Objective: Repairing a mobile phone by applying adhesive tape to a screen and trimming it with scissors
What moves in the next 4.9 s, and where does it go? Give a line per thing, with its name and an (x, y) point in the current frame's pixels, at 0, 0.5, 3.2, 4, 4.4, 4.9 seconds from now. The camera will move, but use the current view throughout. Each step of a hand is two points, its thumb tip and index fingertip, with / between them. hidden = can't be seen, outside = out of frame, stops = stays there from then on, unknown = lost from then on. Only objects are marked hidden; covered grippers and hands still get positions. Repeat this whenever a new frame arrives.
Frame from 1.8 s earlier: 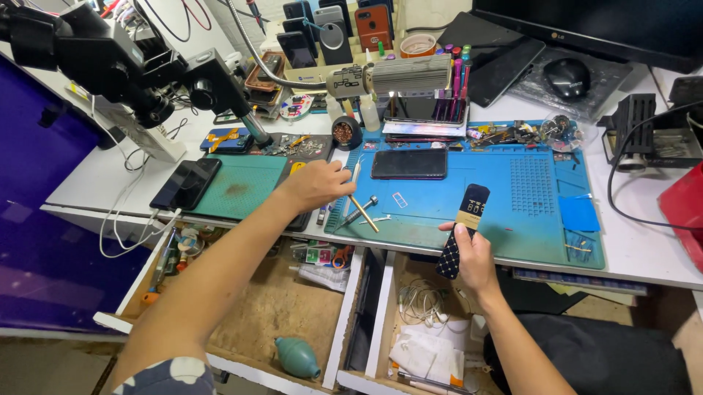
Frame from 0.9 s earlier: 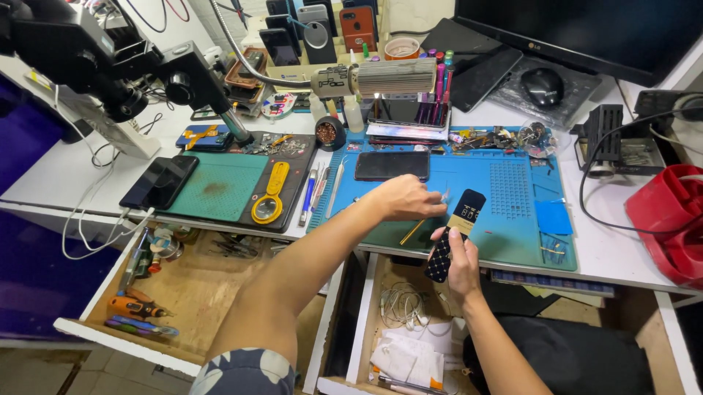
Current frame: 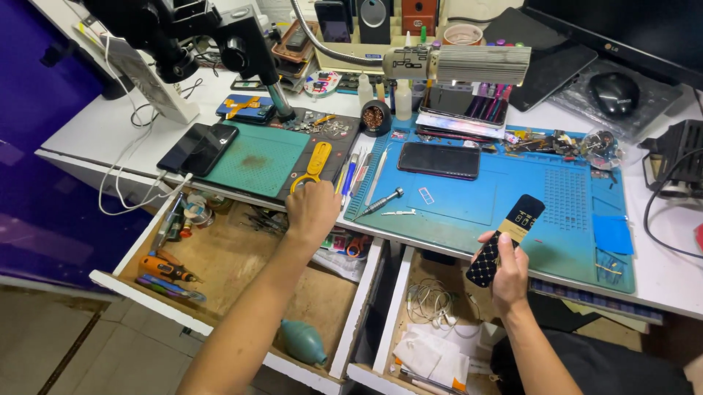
thin gold metal tool: (336, 182) (338, 186) (339, 198) stops
long black patterned strip with gold band: (505, 240) (504, 239) hidden (539, 245) (522, 247) (556, 254)
left hand: (339, 196)/(329, 202) (330, 201)/(328, 207) (450, 249)/(454, 219) outside (321, 202)/(308, 180) (452, 284)/(455, 243)
right hand: (505, 234)/(479, 241) (504, 233)/(478, 240) (448, 203)/(440, 215) (505, 228)/(489, 238) (493, 232)/(468, 261) (542, 229)/(494, 225)

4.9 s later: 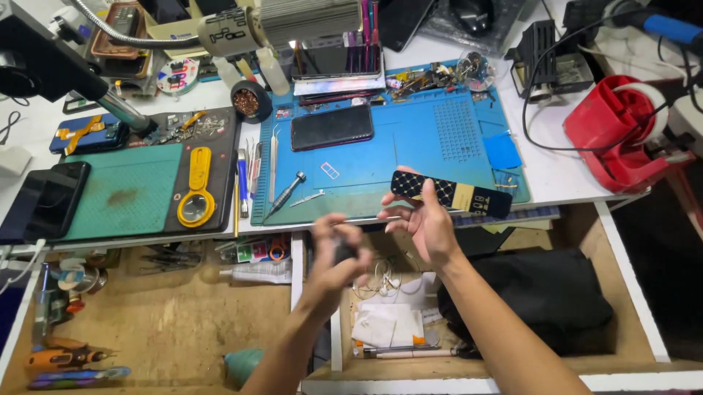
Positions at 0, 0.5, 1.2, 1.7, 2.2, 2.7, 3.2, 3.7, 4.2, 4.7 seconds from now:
long black patterned strip with gold band: (451, 195) (455, 199) (455, 206) (431, 216) (430, 216) (444, 213) (443, 202) (365, 251) (376, 207) (426, 200)
black-handled scissors: (343, 248) (376, 224) (375, 220) (357, 210) (378, 206) (374, 224) (335, 211) (311, 200) (299, 200) (363, 217)
left hand: (368, 260)/(361, 217) (386, 231)/(396, 204) (378, 229)/(388, 197) (372, 219)/(368, 187) (366, 226)/(363, 190) (390, 241)/(381, 199) (356, 222)/(350, 197) (337, 207)/(323, 191) (325, 199)/(309, 187) (384, 227)/(378, 207)
right hand: (433, 176)/(392, 185) (438, 177)/(388, 188) (425, 195)/(407, 175) (405, 205)/(386, 241) (396, 201)/(367, 214) (411, 204)/(395, 186) (415, 204)/(399, 195) (354, 266)/(373, 292) (402, 203)/(398, 220) (429, 189)/(416, 184)

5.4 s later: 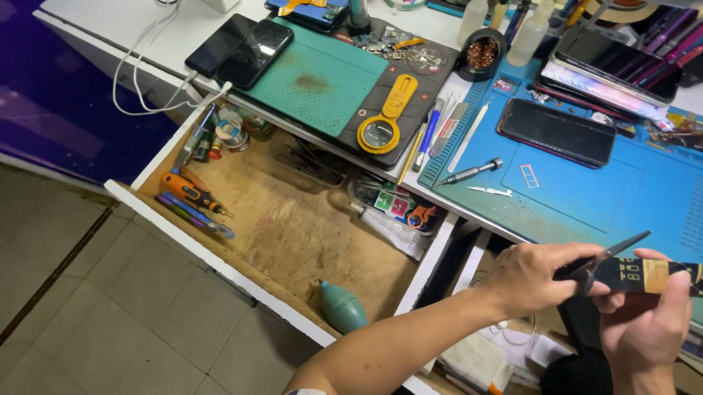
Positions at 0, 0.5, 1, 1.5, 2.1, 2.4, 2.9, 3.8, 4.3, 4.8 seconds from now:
long black patterned strip with gold band: (666, 278) (651, 276) (655, 277) (657, 274) (655, 279) (694, 299) outside outside outside (689, 319)
black-handled scissors: (599, 260) (599, 258) (599, 260) (592, 251) (610, 277) (626, 283) (610, 277) (604, 277) (599, 278) (537, 332)
small black card with gold logo: hidden hidden hidden hidden hidden hidden hidden hidden (378, 188) (573, 299)
left hand: (597, 285)/(603, 249) (596, 280)/(605, 245) (585, 279)/(606, 244) (585, 273)/(588, 235) (604, 296)/(607, 278) (537, 252)/(547, 240) (287, 150)/(292, 151) (285, 144)/(285, 148) (366, 193)/(364, 189) (564, 280)/(559, 282)
right hand: (678, 270)/(637, 255) (648, 268)/(609, 272) (648, 268)/(606, 278) (667, 271)/(618, 268) (652, 264)/(601, 257) (676, 271)/(617, 266) (645, 258)/(595, 255) (638, 255)/(583, 255) (620, 259)/(599, 233) (543, 297)/(525, 291)

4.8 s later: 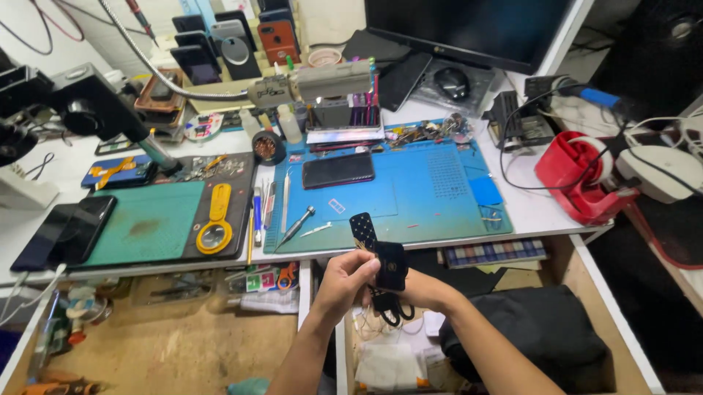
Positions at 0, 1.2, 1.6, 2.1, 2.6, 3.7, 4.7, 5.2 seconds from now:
long black patterned strip with gold band: (367, 241) (156, 315) (272, 278) (255, 279) stops
black-handled scissors: (389, 304) (409, 248) (408, 245) (420, 240) (510, 217) (480, 223) (458, 226) (463, 223)
small black card with gold logo: (390, 267) (399, 213) (395, 212) (411, 206) (529, 183) (493, 185) (425, 198) (453, 196)
left hand: (376, 258)/(378, 261) (150, 314)/(132, 320) (251, 281)/(249, 275) (252, 277)/(247, 272) (497, 215)/(539, 154) (442, 210)/(462, 186) (411, 204)/(407, 203) (401, 231)/(386, 181)
right hand: (375, 277)/(369, 281) (405, 225)/(407, 242) (402, 225)/(403, 244) (418, 218)/(412, 236) (516, 196)/(498, 208) (486, 199)/(470, 211) (459, 204)/(447, 213) (461, 204)/(454, 210)

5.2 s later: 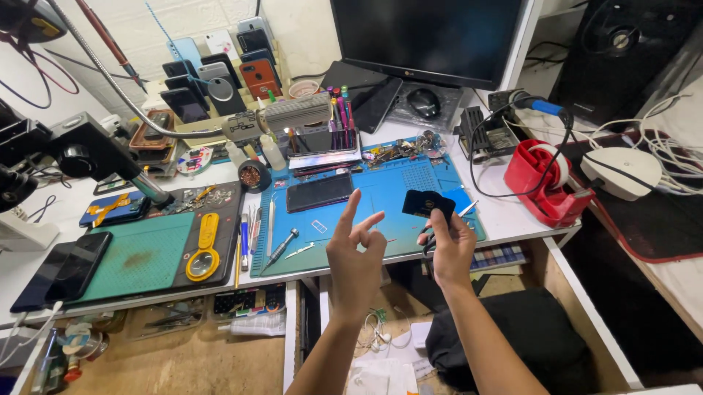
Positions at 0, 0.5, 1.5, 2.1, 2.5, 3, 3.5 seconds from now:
black-handled scissors: (439, 230) (429, 234) (404, 246) (355, 244) (344, 243) (320, 254) (319, 256)
small black card with gold logo: (428, 205) (412, 211) (412, 216) (435, 210) (371, 243) (351, 252) (346, 251)
left hand: (375, 239)/(358, 194) (384, 228)/(371, 183) (416, 257)/(402, 228) (368, 249)/(360, 237) (366, 249)/(354, 229) (345, 253)/(331, 242) (340, 253)/(329, 246)
right hand: (436, 212)/(431, 219) (417, 215)/(412, 226) (404, 218)/(398, 232) (430, 214)/(420, 218) (366, 250)/(368, 270) (387, 242)/(382, 244) (395, 238)/(394, 239)

